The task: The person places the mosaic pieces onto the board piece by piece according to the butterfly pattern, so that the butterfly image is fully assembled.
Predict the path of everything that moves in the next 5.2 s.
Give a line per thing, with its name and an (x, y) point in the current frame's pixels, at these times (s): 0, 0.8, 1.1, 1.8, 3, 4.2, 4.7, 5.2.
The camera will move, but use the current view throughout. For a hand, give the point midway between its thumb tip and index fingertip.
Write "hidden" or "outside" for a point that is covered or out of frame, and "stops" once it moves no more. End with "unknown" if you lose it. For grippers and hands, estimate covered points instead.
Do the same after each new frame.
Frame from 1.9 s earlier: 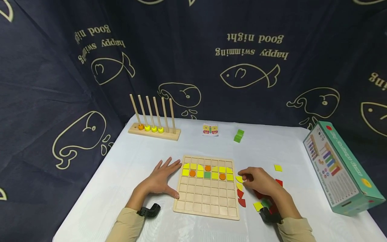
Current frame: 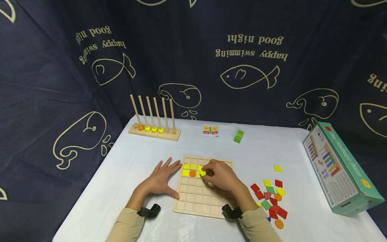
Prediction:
yellow quarter-circle tile: (203, 173) (184, 179) stops
yellow square tile: (258, 207) (258, 207) (258, 207) (258, 207) (258, 207) (258, 207) (256, 203) (247, 193)
right hand: (203, 175) (184, 182) (184, 181) (194, 178) (250, 187) (254, 193) (258, 206) (248, 197)

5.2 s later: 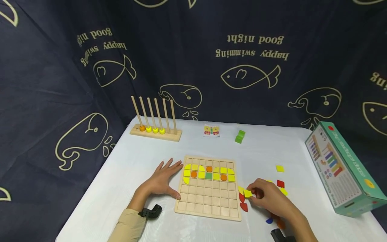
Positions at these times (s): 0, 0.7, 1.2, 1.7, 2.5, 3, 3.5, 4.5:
yellow square tile: (248, 194) (223, 182) (209, 181) (200, 180) (193, 181) stops
yellow square tile: (270, 181) (270, 181) (270, 181) (270, 181) (270, 181) (270, 181) (267, 181) (262, 181)
right hand: (250, 197) (224, 184) (210, 184) (201, 183) (197, 183) (212, 181) (240, 180) (263, 184)

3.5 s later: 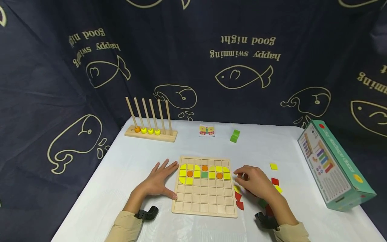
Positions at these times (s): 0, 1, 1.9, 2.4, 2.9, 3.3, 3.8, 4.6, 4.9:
yellow square tile: (261, 180) (257, 179) (219, 176) (207, 176) (197, 181) stops
right hand: (235, 179) (258, 182) (220, 178) (207, 178) (197, 183) (200, 183) (231, 182) (267, 191) (262, 188)

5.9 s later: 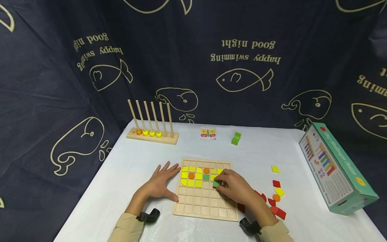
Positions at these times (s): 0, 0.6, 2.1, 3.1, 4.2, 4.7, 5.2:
green square tile: (216, 184) (206, 184) stops
yellow square tile: (275, 169) (275, 169) (275, 169) (275, 169) (274, 170) (250, 172) (230, 176)
right hand: (216, 186) (207, 186) (245, 189) (282, 184) (275, 173) (252, 174) (232, 178)

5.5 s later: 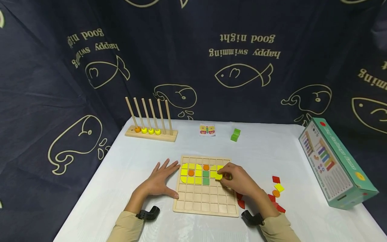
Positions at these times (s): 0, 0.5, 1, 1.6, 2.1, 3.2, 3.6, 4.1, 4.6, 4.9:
yellow square tile: (279, 188) (279, 188) (279, 188) (279, 187) (279, 187) (257, 180) (240, 181) (223, 182) stops
right hand: (221, 178) (215, 184) (221, 181) (256, 181) (280, 191) (256, 183) (240, 184) (224, 184) (222, 185) (227, 184)

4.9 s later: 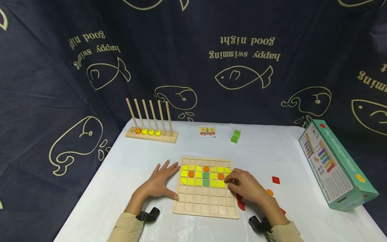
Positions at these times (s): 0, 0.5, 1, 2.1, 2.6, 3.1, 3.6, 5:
yellow quarter-circle tile: hidden (239, 189) hidden (239, 189) (240, 191) (240, 194) (239, 193) (229, 184)
right hand: (227, 185) (238, 191) (239, 187) (242, 189) (241, 193) (241, 197) (240, 196) (235, 185)

